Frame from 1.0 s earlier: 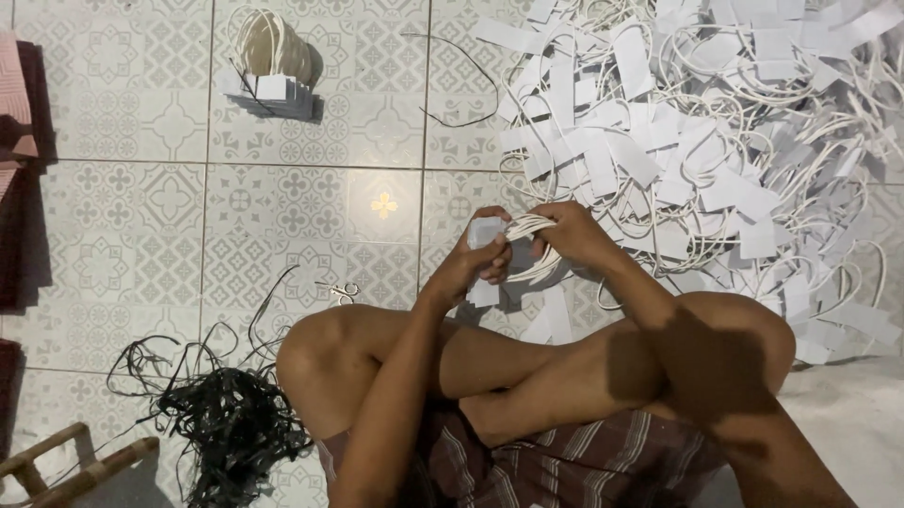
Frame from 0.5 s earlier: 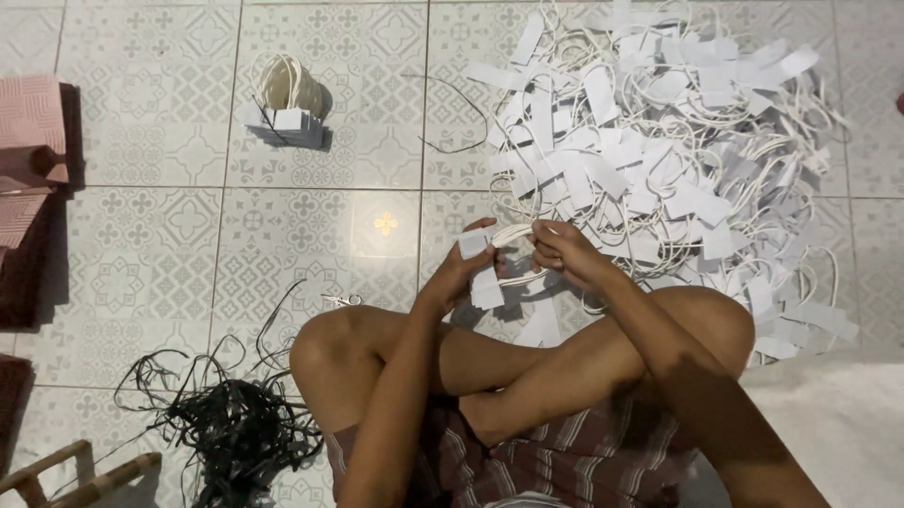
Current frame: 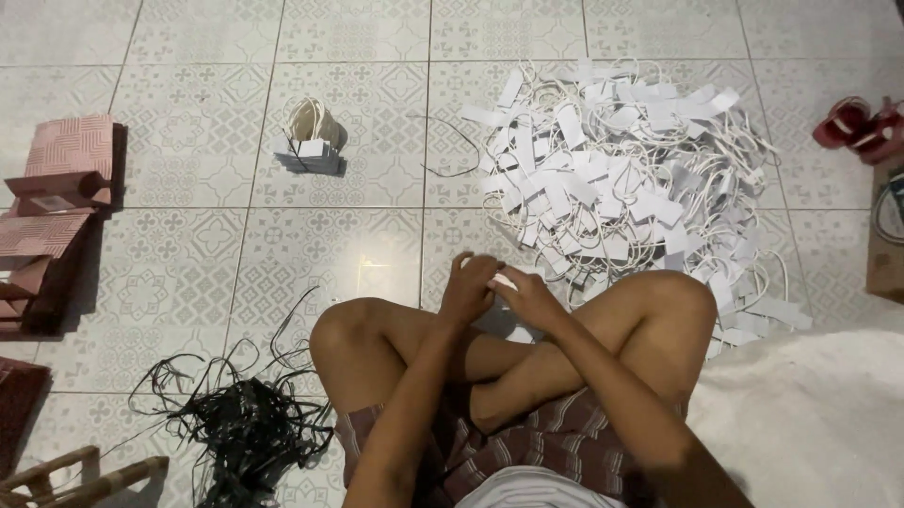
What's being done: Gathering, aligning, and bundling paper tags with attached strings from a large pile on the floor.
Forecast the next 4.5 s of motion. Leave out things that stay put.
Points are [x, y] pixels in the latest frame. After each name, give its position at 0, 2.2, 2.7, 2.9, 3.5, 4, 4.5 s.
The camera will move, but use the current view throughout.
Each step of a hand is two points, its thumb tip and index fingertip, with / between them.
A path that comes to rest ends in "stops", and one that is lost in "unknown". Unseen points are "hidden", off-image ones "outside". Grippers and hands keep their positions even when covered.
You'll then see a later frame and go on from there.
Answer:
bundle of white paper tags with string loops: [500, 285] hidden hidden [538, 423] [530, 405] [539, 378] [499, 393]

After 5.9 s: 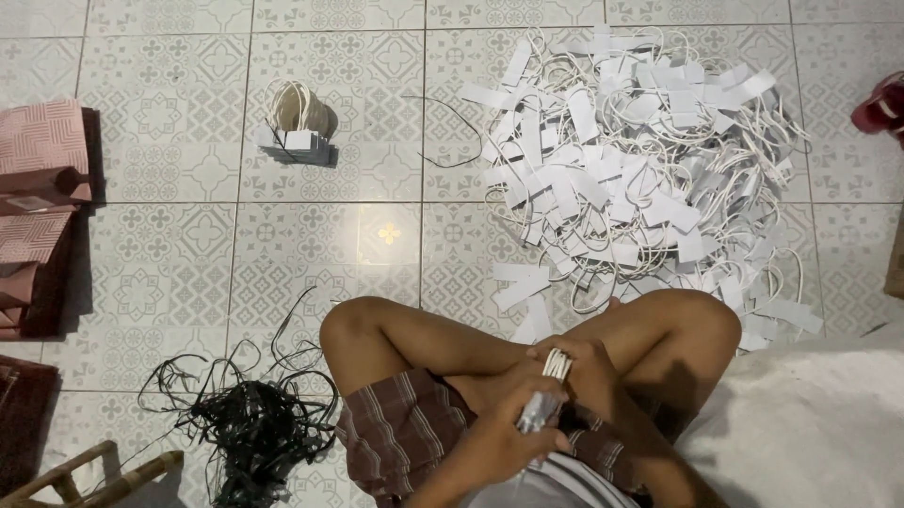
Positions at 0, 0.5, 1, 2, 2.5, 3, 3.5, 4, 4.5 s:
bundle of white paper tags with string loops: [545, 395] [480, 369] [462, 366] [469, 352] [473, 355] [494, 328] [485, 330] [482, 337] [516, 364]
single white paper tag with string loop: hidden hidden hidden [590, 234] [601, 256] [501, 359] [493, 356] [487, 353] [524, 377]
left hand: [565, 443]/[566, 398] [469, 355]/[467, 330] [450, 348]/[441, 328] [423, 329]/[444, 313] [415, 333]/[447, 317] [426, 333]/[469, 301] [472, 333]/[453, 302] [435, 355]/[428, 311] [526, 399]/[475, 345]
right hand: [542, 369]/[532, 355] [542, 296]/[532, 286] [567, 255]/[556, 223] [649, 252]/[648, 239] [652, 239]/[650, 228] [570, 313]/[569, 303] [546, 327]/[558, 289] [505, 414]/[503, 397] outside/[537, 445]

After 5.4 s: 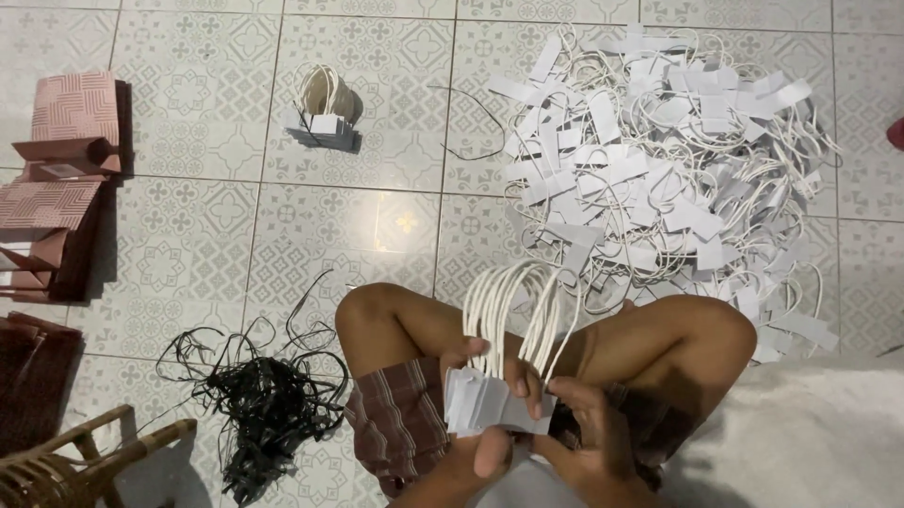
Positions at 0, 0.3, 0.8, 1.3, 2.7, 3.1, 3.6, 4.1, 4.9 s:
bundle of white paper tags with string loops: [504, 367] [515, 367] [517, 358] [513, 355] [558, 360] [537, 366] [531, 407] [518, 384] [534, 382]
left hand: [485, 470]/[482, 350] [488, 483]/[514, 380] [437, 414]/[507, 371] [413, 365]/[478, 368] [497, 353]/[526, 373] [464, 386]/[502, 363] [517, 441]/[530, 353] [450, 380]/[478, 339] [443, 411]/[497, 341]
right hand: [531, 443]/[556, 389] [538, 438]/[535, 412] [537, 441]/[559, 377] [662, 367]/[584, 337] [676, 357]/[577, 377] [614, 357]/[608, 293] [571, 392]/[562, 347] [638, 372]/[566, 317] [612, 328]/[605, 361]

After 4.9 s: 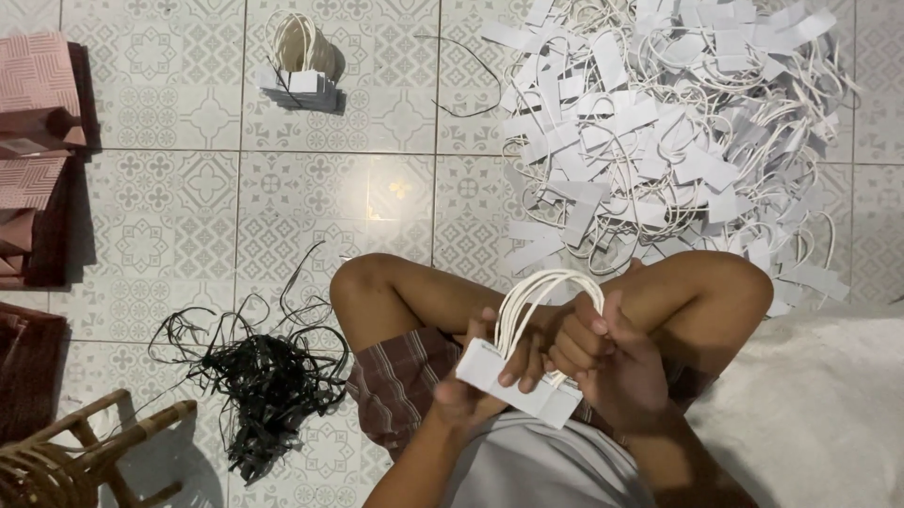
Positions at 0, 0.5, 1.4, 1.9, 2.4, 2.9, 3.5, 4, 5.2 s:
bundle of white paper tags with string loops: [528, 357] [564, 448] [550, 344] [548, 330] [558, 350] [548, 343] [544, 310] [533, 319] [510, 309]
left hand: [434, 392]/[489, 316] [524, 494]/[525, 477] [540, 432]/[506, 411] [538, 415]/[512, 393] [518, 411]/[502, 422] [519, 405]/[503, 410] [500, 354]/[473, 259] [515, 339]/[511, 319] [437, 287]/[467, 267]
right hand: [610, 298]/[603, 332] [613, 496]/[610, 484] [559, 458]/[586, 416] [569, 428]/[569, 391] [582, 432]/[584, 408] [575, 430]/[583, 410] [648, 295]/[617, 248] [621, 305]/[623, 345] [593, 329]/[618, 282]

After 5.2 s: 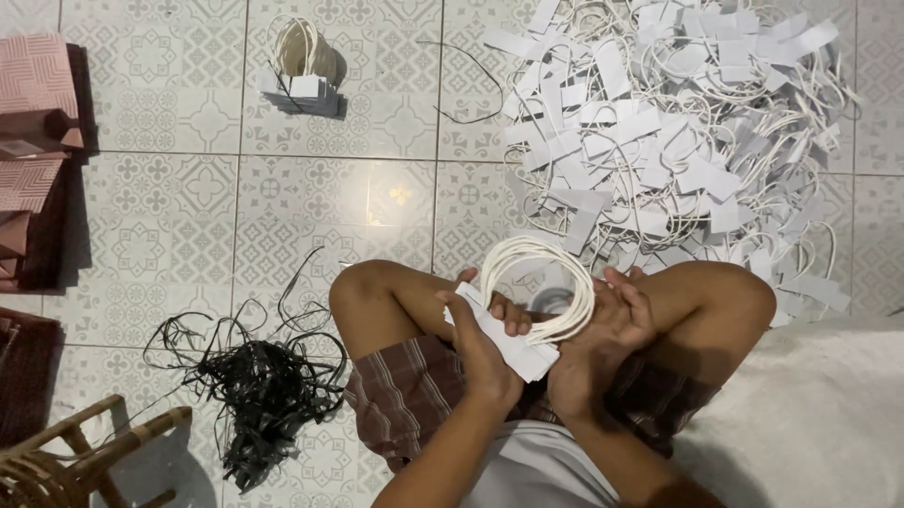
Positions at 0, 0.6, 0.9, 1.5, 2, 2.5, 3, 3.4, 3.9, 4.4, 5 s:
bundle of white paper tags with string loops: [516, 313] [499, 295] [497, 296] [505, 303] [548, 317] [552, 327] [539, 336] [540, 336] [538, 361] [476, 282] [455, 269]
left hand: [441, 290]/[472, 270] [431, 301]/[451, 265] [468, 315]/[450, 279] [449, 285]/[465, 281] [510, 337]/[514, 283] [522, 350]/[505, 295] [526, 347]/[494, 312] [533, 362]/[523, 302] [549, 368]/[543, 319] [468, 268]/[464, 251] [431, 250]/[437, 247]
right hand: [601, 337]/[627, 289] [531, 355]/[537, 314] [538, 351]/[538, 310] [535, 360]/[539, 317] [612, 335]/[611, 320] [602, 340]/[613, 316] [590, 347]/[598, 329] [594, 347]/[589, 332] [541, 335]/[530, 333] [558, 289]/[556, 259] [583, 242]/[578, 211]

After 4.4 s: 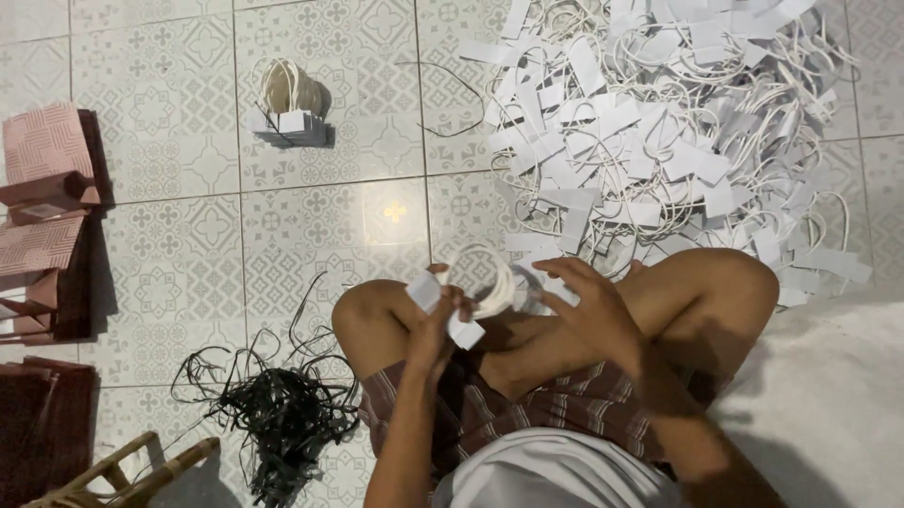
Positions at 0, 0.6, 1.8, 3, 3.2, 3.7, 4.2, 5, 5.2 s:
bundle of white paper tags with string loops: [459, 296] [443, 284] [469, 289] [486, 313] [483, 316] [476, 317] [481, 318] [511, 281] [495, 292]
left hand: [448, 284]/[445, 267] [417, 268]/[423, 264] [453, 273]/[461, 266] [436, 304]/[474, 276] [431, 305]/[463, 280] [427, 300]/[449, 274] [432, 301]/[459, 277] [508, 284]/[472, 246] [515, 275]/[497, 232]
right hand: [539, 295]/[534, 266] [570, 243]/[562, 212] [544, 277]/[556, 258] [523, 296]/[531, 259] [524, 297]/[520, 274] [537, 292]/[515, 296] [541, 294]/[518, 299] [534, 288]/[527, 314] [493, 321]/[501, 339]

